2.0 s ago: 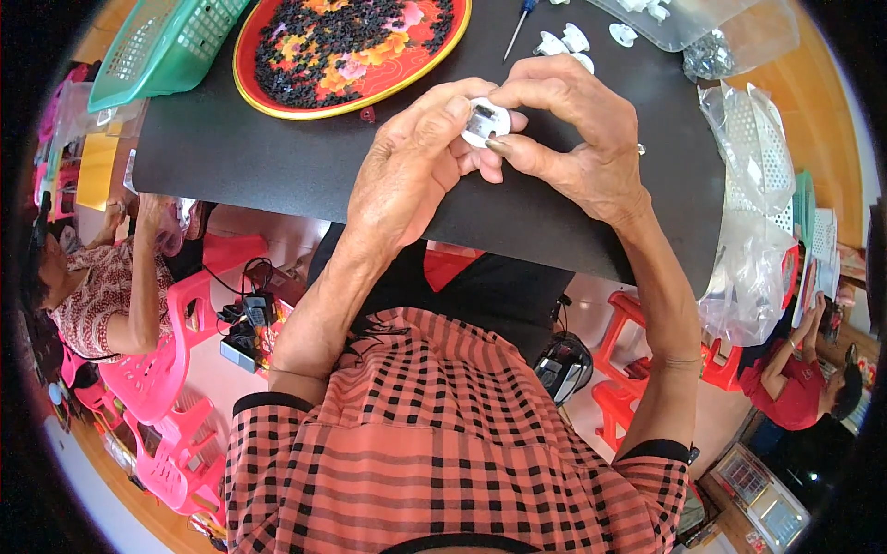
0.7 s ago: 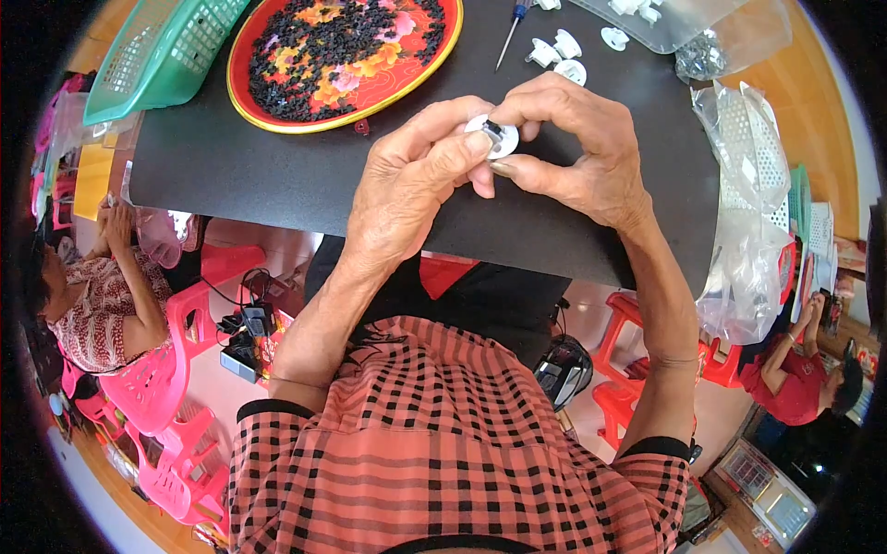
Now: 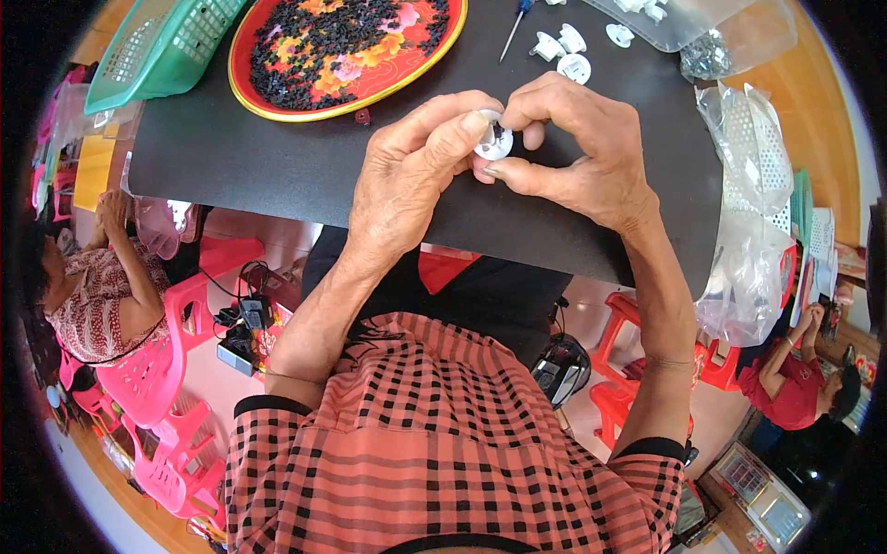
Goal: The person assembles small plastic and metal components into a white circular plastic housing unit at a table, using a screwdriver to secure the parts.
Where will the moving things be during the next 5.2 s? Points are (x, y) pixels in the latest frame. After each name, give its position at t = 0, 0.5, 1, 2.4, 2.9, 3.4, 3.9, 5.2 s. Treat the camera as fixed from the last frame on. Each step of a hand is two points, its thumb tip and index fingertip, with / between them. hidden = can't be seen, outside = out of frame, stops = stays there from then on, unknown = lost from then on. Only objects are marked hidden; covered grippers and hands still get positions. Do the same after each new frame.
white round plastic housing: (492, 137) (494, 137) (499, 148) (482, 132) (476, 125) (475, 126) (481, 126) (457, 126)
left hand: (479, 116)/(498, 111) (479, 120)/(496, 112) (488, 132)/(506, 125) (459, 112)/(487, 103) (451, 105)/(482, 96) (449, 100)/(483, 97) (464, 110)/(491, 104) (451, 96)/(480, 90)
right hand: (501, 165)/(516, 124) (497, 166)/(515, 127) (498, 170)/(526, 137) (507, 139)/(505, 119) (506, 140)/(501, 112) (503, 145)/(493, 120) (528, 127)/(515, 104) (516, 120)/(505, 102)

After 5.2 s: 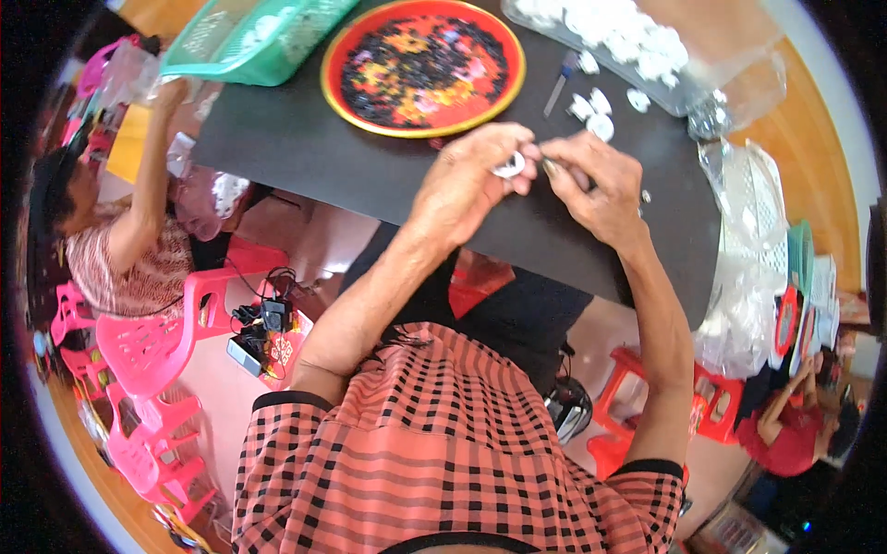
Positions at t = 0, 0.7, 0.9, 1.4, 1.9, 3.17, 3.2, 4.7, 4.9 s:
white round plastic housing: (509, 165) (238, 4) hidden hidden hidden hidden hidden hidden hidden
white round plastic housing: (600, 127) (600, 127) (600, 127) (600, 127) (600, 127) (582, 143) (581, 143) (551, 168) (559, 169)
left hand: (508, 140)/(529, 138) outside outside (514, 132)/(535, 137) (522, 148)/(542, 153) (528, 155)/(547, 157) (527, 155)/(546, 156) (522, 149)/(545, 153) (540, 171)/(543, 135)
right hand: (554, 165)/(548, 149) (541, 167)/(542, 163) (544, 175)/(547, 171) (561, 162)/(563, 158) (639, 211)/(645, 189) (599, 141)/(593, 131) (597, 142)/(590, 132) (563, 175)/(563, 157) (565, 181)/(566, 159)

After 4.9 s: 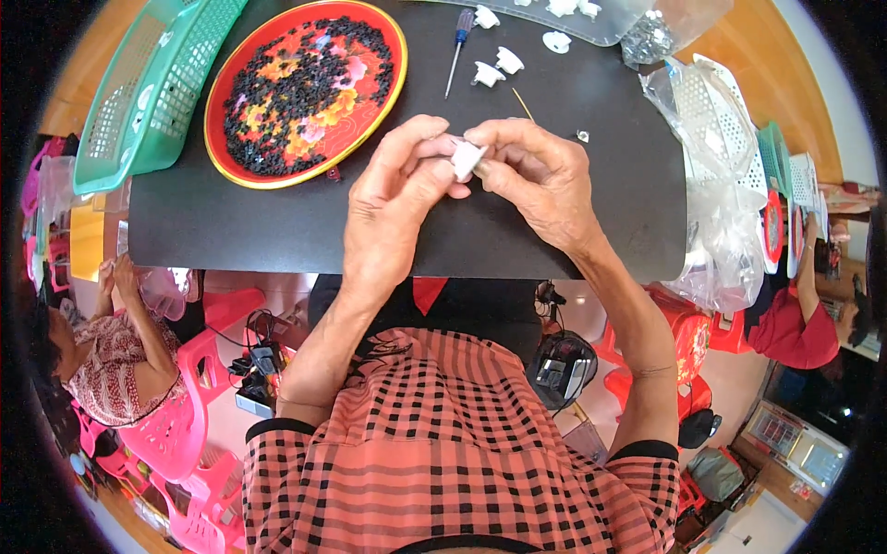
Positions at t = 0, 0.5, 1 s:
white round plastic housing: (466, 159) (467, 170) (453, 172)
left hand: (445, 167)/(441, 123) (470, 188)/(469, 152) (444, 166)/(464, 158)
right hand: (479, 167)/(474, 141) (476, 170)/(475, 156) (473, 176)/(478, 176)

